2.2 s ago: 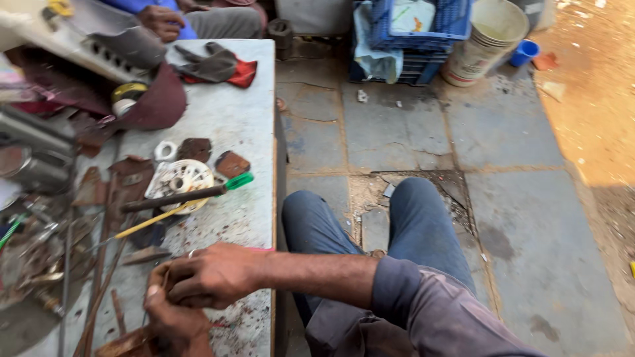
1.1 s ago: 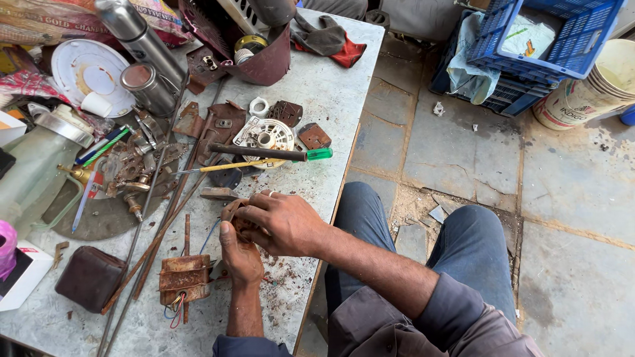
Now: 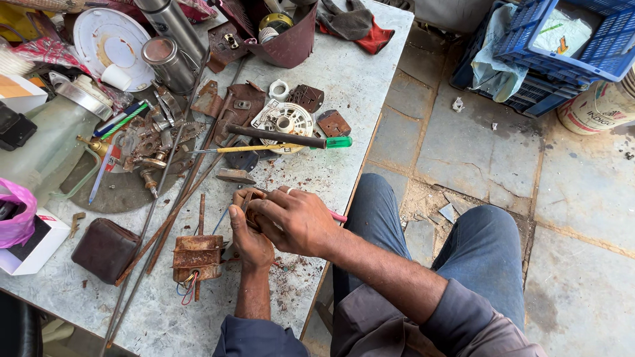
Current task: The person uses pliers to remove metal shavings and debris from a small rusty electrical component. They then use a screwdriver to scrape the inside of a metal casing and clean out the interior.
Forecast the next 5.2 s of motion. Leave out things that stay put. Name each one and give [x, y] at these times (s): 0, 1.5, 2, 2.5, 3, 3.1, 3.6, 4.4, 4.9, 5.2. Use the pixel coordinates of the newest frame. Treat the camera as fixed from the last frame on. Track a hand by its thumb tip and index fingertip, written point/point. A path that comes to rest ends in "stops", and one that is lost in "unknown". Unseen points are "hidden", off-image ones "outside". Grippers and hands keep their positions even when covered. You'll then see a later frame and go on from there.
small rusty metal casing: [248, 205] [237, 196] [243, 202] stops
left hand: [226, 210]/[260, 198] [218, 198]/[244, 182] [227, 201]/[249, 191] [224, 200]/[250, 195] [225, 199]/[250, 195] [225, 199]/[251, 194] [226, 198]/[250, 194] [228, 201]/[252, 193] [226, 201]/[251, 194] [220, 199]/[246, 192]
right hand: [262, 225]/[253, 206] [250, 208]/[243, 191] [252, 215]/[247, 199] [252, 219]/[254, 207] [255, 218]/[255, 206] [256, 218]/[255, 204] [256, 218]/[258, 206] [257, 219]/[260, 208] [258, 222]/[260, 212] [258, 209]/[264, 205]

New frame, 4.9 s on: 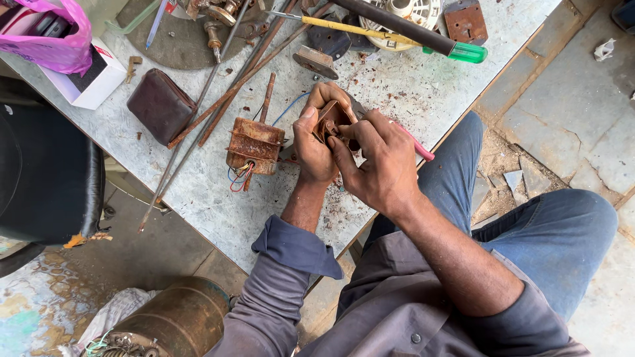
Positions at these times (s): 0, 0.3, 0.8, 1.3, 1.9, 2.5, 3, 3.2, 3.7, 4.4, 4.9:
small rusty metal casing: [331, 122] [328, 122] [317, 117] [312, 117] [305, 118] [317, 112] [316, 107] [322, 110] [327, 115] [325, 97] [328, 105]
pliers with red and pink handles: [409, 139] [409, 139] [409, 139] [409, 139] [361, 126] [402, 110] [367, 178] [352, 176] [352, 171] [372, 223] [389, 127]
left hand: [308, 110]/[339, 108] [301, 105]/[334, 103] [269, 94]/[327, 97] [264, 96]/[326, 91] [255, 101]/[317, 89] [272, 93]/[325, 88] [290, 90]/[326, 82] [300, 100]/[331, 94] [313, 111]/[343, 105] [318, 95]/[344, 95] [315, 103]/[338, 92]
right hand: [339, 147]/[346, 136] [344, 131]/[353, 128] [379, 122]/[386, 118] [388, 157]/[391, 146] [374, 161]/[389, 160] [427, 166]/[421, 139] [410, 246]/[364, 201] [391, 242]/[354, 187] [386, 236]/[349, 204] [386, 267]/[356, 249] [402, 180]/[379, 144]

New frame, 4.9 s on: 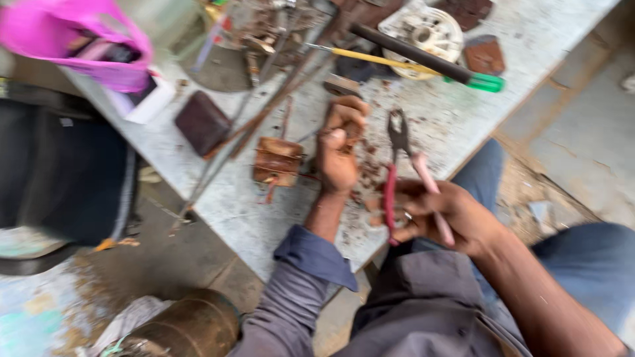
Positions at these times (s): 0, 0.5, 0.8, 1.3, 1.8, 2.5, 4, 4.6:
small rusty metal casing: [349, 137] [351, 132] [358, 137] [360, 142] [350, 143] [366, 140] [353, 138] [368, 141]
pliers with red and pink handles: [404, 159] [394, 170] [380, 191] [382, 195] [400, 172] [387, 196] [398, 180] [390, 193]
left hand: [338, 135]/[359, 126] [338, 127]/[360, 121] [345, 131]/[368, 128] [348, 136]/[372, 136] [342, 140]/[360, 130] [356, 138]/[379, 135] [344, 137]/[362, 127] [360, 136]/[382, 135]
right hand: [415, 207]/[395, 173] [414, 227]/[374, 192] [409, 246]/[363, 215] [408, 250]/[371, 222] [414, 222]/[381, 190] [418, 245]/[370, 213] [422, 233]/[382, 188] [423, 244]/[377, 202]

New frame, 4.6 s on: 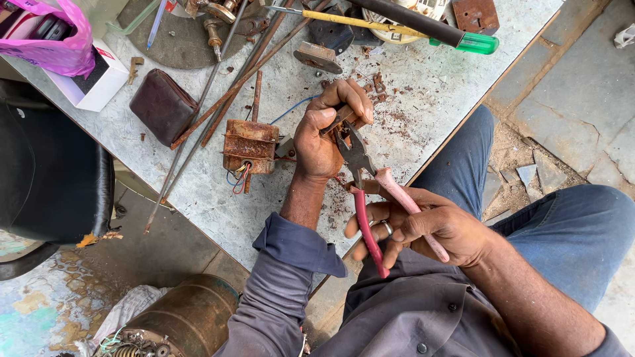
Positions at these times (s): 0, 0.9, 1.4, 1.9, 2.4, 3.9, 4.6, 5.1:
small rusty metal casing: [338, 121] [342, 127] [346, 129] [330, 119] [336, 116] [312, 109] [298, 116] [299, 115]
pliers with red and pink handles: [366, 178] [363, 187] [368, 187] [390, 160] [371, 169] [380, 143] [402, 86] [401, 83]
left hand: [328, 116]/[353, 113] [332, 121]/[359, 121] [334, 119]/[358, 122] [316, 115]/[340, 103] [321, 103]/[345, 101] [292, 101]/[314, 91] [261, 109]/[295, 93] [259, 106]/[297, 93]
right hand: [402, 234]/[354, 188] [393, 244]/[352, 193] [388, 247]/[353, 199] [412, 214]/[371, 170] [410, 225]/[361, 191] [406, 193]/[380, 144] [407, 126]/[420, 79] [413, 126]/[419, 81]

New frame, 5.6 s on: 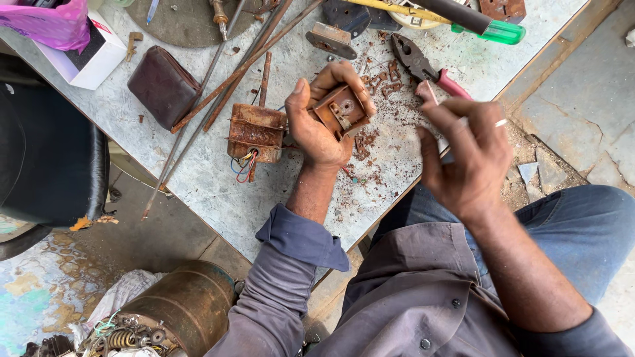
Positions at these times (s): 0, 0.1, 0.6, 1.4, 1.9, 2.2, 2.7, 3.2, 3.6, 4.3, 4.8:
small rusty metal casing: [341, 111] [345, 111] [348, 105] [366, 111] [365, 106] [365, 108] [364, 108] [384, 92] [392, 89] [372, 79] [393, 79]
pliers with red and pink handles: [427, 79] [427, 79] [427, 79] [427, 79] [427, 79] [427, 79] [427, 79] [427, 79] [427, 79] [465, 89] [419, 159]
left hand: [298, 78]/[350, 85] [301, 78]/[356, 90] [309, 72]/[355, 82] [325, 69]/[380, 91] [311, 79]/[382, 80] [309, 73]/[376, 86] [311, 74]/[373, 88] [358, 77]/[378, 67] [389, 81]/[380, 70] [390, 87]/[380, 53] [367, 74]/[387, 57]
right hand: [421, 122]/[429, 113] [406, 133]/[407, 129] [374, 134]/[386, 127] [380, 144]/[373, 129] [385, 121]/[384, 105] [382, 139]/[380, 119] [366, 148]/[377, 124] [398, 107]/[419, 84] [437, 90]/[437, 80] [461, 131]/[473, 106] [409, 200]/[393, 182]

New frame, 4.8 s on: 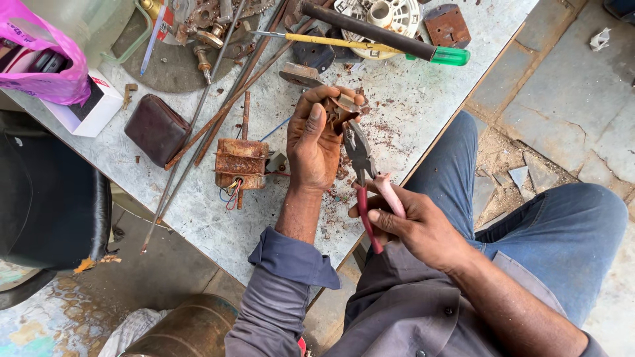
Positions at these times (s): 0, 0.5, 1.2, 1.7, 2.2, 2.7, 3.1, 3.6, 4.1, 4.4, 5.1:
small rusty metal casing: [340, 110] [348, 115] [348, 127] [369, 163] [372, 178] [381, 183] [376, 170] [335, 133] [314, 129] [317, 128] [325, 124]
pliers with red and pink handles: [368, 177] [375, 170] [370, 179] [414, 185] [429, 198] [445, 208] [437, 191] [419, 158] [371, 119] [364, 125] [364, 125]
left hand: [317, 108]/[334, 92] [336, 118]/[347, 106] [330, 114]/[345, 114] [388, 168]/[395, 150] [400, 178]/[389, 167] [398, 175]/[394, 165] [398, 167]/[389, 160] [364, 138]/[357, 139] [268, 114]/[331, 109] [277, 116]/[332, 112] [289, 118]/[328, 108]
right hand: [372, 214]/[360, 199] [373, 209]/[362, 188] [363, 214]/[355, 213] [426, 218]/[423, 192] [432, 226]/[433, 203] [466, 242]/[472, 224] [458, 228]/[474, 226] [429, 193]/[433, 180] [369, 145]/[392, 112] [352, 137]/[361, 123] [348, 135]/[353, 126]

